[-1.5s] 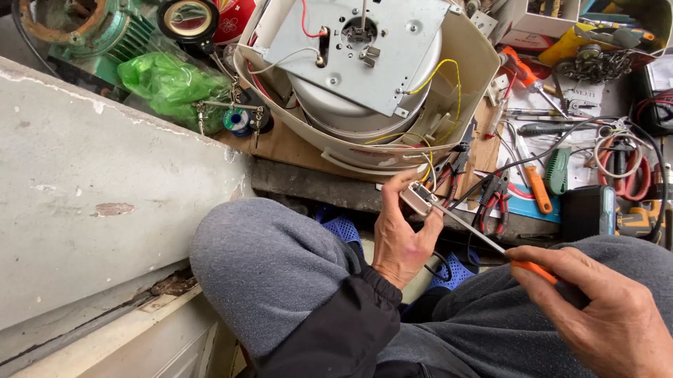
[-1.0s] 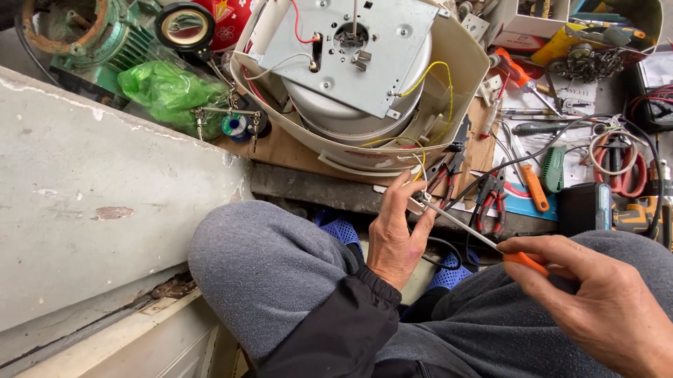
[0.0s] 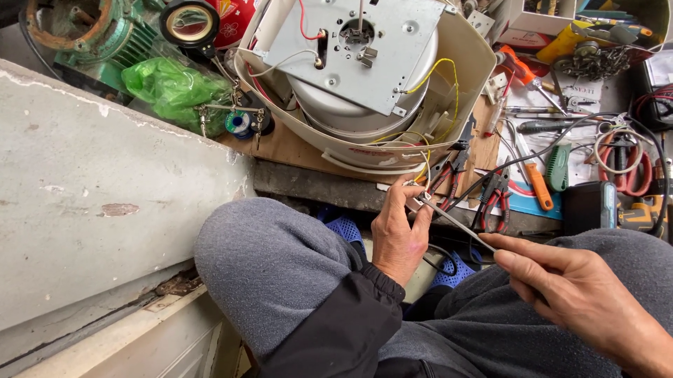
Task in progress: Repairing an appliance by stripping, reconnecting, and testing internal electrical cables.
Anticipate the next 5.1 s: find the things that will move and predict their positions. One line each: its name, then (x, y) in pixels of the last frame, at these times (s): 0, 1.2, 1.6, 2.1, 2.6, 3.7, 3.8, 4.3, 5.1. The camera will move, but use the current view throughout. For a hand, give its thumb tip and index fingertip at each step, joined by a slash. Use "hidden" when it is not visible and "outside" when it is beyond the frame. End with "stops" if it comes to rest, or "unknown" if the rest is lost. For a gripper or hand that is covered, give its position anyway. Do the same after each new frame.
orange and black screwdriver: (498, 252) (530, 238) (489, 224) (482, 229) (494, 223) (474, 156) (476, 155) (522, 195) (548, 154)
white power socket with yellow wire: (420, 201) (433, 203) (434, 212) (433, 212) (396, 223) (383, 222) (384, 221) (432, 201) (443, 195)
white wire with metal terminal: (426, 168) hidden hidden (433, 163) hidden hidden hidden (447, 170) (430, 161)
left hand: (431, 208)/(419, 185) (450, 215)/(426, 204) (433, 224)/(421, 203) (433, 225)/(424, 197) (387, 209)/(394, 204) (374, 210)/(381, 203) (374, 210)/(382, 204) (421, 202)/(423, 193) (436, 190)/(443, 182)
right hand: (507, 261)/(483, 245) (518, 251)/(499, 237) (455, 227)/(452, 230) (445, 233)/(443, 232) (464, 230)/(452, 225) (437, 147)/(434, 155) (435, 148)/(432, 158) (453, 206)/(445, 209) (531, 171)/(548, 153)

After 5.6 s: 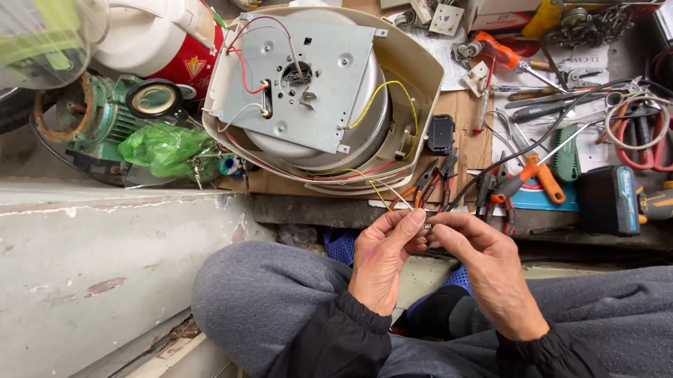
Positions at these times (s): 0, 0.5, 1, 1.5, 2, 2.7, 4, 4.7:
white power socket with yellow wire: (426, 228) (426, 227) (432, 225) (426, 224) (426, 224) (417, 225) (414, 228) (404, 224)
red and black needle-nose pliers: (501, 206) (501, 206) (501, 206) (501, 206) (501, 206) (501, 206) (505, 197) (490, 260)
dark red-handled cutting pliers: (443, 178) (443, 178) (443, 178) (443, 178) (443, 178) (454, 174) (461, 175) (461, 175)
white wire with metal terminal: (400, 196) (400, 196) (400, 199) (396, 201) (399, 199) (391, 201) (388, 205) (382, 204)
left hand: (415, 219)/(417, 217) (414, 215)/(415, 216) (422, 221)/(426, 219) (416, 221)/(419, 210) (423, 218)/(422, 206) (414, 223)/(411, 211) (409, 225)/(406, 211) (396, 228)/(395, 205)
right hand: (443, 233)/(431, 223) (440, 233)/(432, 225) (438, 231)/(439, 219) (474, 212)/(480, 197) (484, 201)/(501, 180) (446, 177)/(468, 177) (494, 204)/(521, 193) (479, 253)/(474, 244)

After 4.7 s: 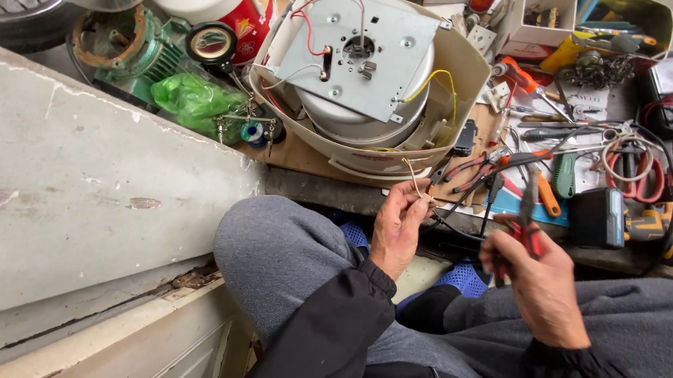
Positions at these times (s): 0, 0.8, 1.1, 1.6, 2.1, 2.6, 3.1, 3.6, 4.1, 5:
white power socket with yellow wire: (429, 206) (420, 211) (415, 210) (441, 202) stops
red and black needle-nose pliers: (525, 229) (442, 210) (426, 208) (491, 239) (439, 250) stops
left hand: (426, 204)/(426, 184) (407, 203)/(412, 208) (395, 202)/(409, 199) (398, 198)/(409, 208) (401, 194)/(412, 198) (400, 194)/(410, 196) (402, 194)/(413, 197) (401, 193)/(410, 200) (402, 191)/(417, 202) (403, 191)/(420, 202)
right hand: (500, 236)/(494, 230) (413, 206)/(427, 192) (405, 214)/(414, 191) (470, 244)/(454, 235) (431, 257)/(421, 286) (432, 250)/(428, 284) (434, 246)/(433, 280) (430, 245)/(431, 273) (431, 241)/(423, 268) (433, 241)/(422, 261)

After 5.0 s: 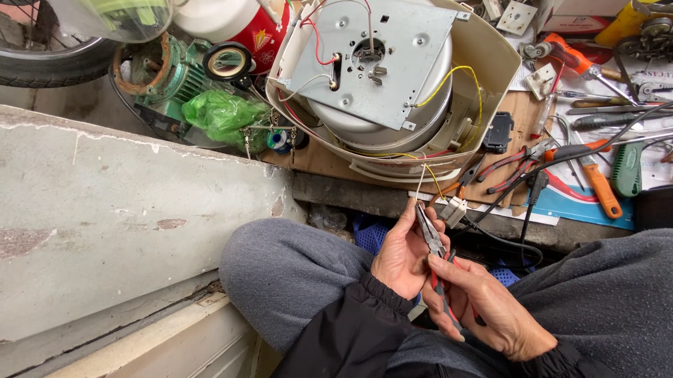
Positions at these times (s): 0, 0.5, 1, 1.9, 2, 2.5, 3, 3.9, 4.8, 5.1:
red and black needle-nose pliers: (440, 265) (439, 263) (447, 256) (448, 257) (448, 257) (445, 264) (444, 266) (442, 265) (459, 253) (470, 256)
right hand: (438, 256)/(428, 276) (436, 257)/(431, 280) (432, 258)/(435, 287) (434, 263)/(435, 291) (435, 263)/(439, 292) (435, 262)/(442, 294) (438, 261)/(421, 277) (433, 260)/(421, 281) (444, 256)/(450, 286) (454, 258)/(455, 282)

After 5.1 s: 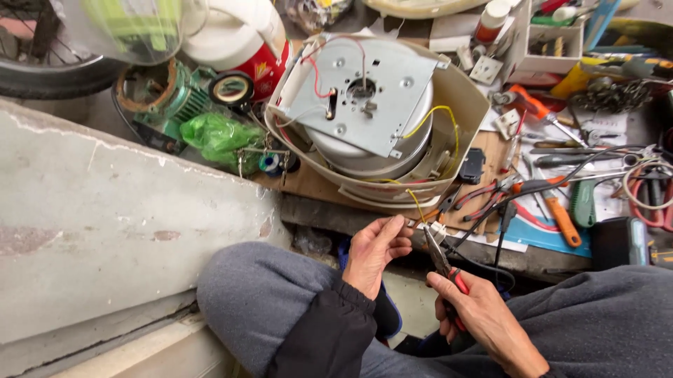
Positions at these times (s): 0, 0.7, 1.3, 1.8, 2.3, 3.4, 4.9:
red and black needle-nose pliers: (450, 275) (493, 236) hidden hidden hidden hidden (507, 206)
left hand: (397, 222)/(404, 224) (432, 168)/(435, 161) (405, 238)/(406, 230) (406, 239)/(403, 230) (418, 228)/(431, 221) (431, 211)/(440, 217) (457, 254)/(476, 220)
right hand: (435, 277)/(437, 301) (475, 235)/(465, 256) (445, 165)/(433, 154) (432, 191)/(435, 195) (432, 190)/(433, 200) (417, 200)/(419, 196) (470, 260)/(471, 234)

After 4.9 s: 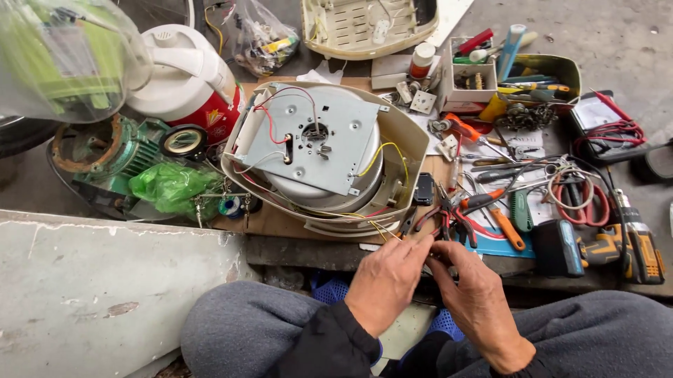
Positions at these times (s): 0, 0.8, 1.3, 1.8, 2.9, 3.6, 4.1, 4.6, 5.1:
white power socket with yellow wire: hidden (424, 240) (422, 244) (431, 250) (414, 248) (402, 241) stops
red and black needle-nose pliers: (454, 216) (451, 213) (485, 243) (461, 259) (426, 293) (424, 287) stops
white wire with metal terminal: (391, 233) hidden hidden (373, 224) (375, 222) (387, 228) (383, 221) stops
left hand: (417, 266)/(430, 232) (423, 236)/(428, 229) (419, 247)/(422, 236) (419, 256)/(426, 250) (409, 242)/(408, 236) (398, 242)/(402, 223) (393, 242)/(400, 232) stops
right hand: (430, 270)/(428, 245) (446, 217)/(455, 212) (489, 237)/(470, 222) (448, 266)/(441, 258) (426, 292)/(400, 293) (419, 290)/(413, 309) (420, 288)/(409, 305) (427, 288)/(412, 302) (417, 286)/(399, 308)

